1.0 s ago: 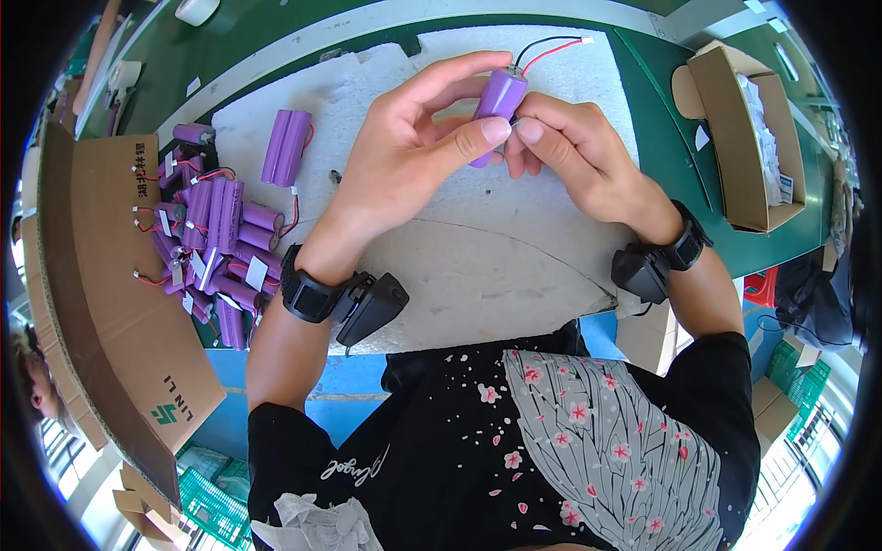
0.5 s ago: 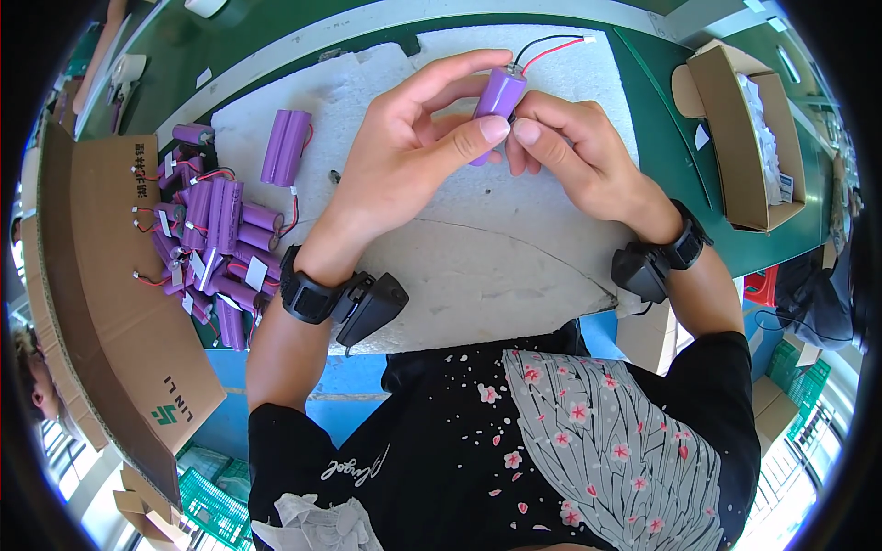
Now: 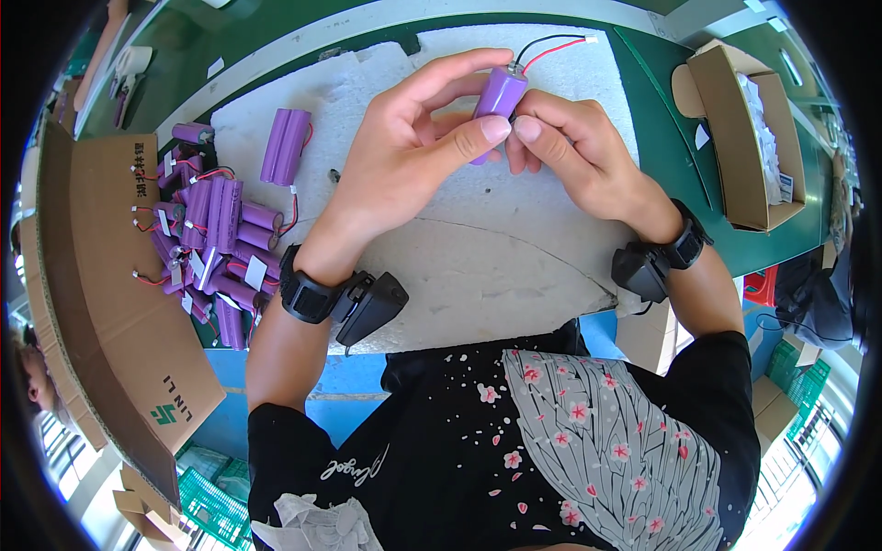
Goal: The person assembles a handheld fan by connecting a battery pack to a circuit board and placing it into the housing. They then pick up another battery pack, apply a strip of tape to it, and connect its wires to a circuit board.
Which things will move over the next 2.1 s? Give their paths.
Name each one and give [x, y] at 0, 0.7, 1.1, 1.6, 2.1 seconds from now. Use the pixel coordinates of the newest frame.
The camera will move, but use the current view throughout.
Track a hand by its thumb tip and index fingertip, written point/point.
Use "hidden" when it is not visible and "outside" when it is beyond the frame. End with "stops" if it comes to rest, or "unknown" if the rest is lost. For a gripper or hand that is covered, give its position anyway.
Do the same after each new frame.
left hand: [508, 127]/[508, 59] [508, 127]/[508, 59] [508, 128]/[509, 59] [512, 146]/[510, 62] [511, 157]/[513, 66]

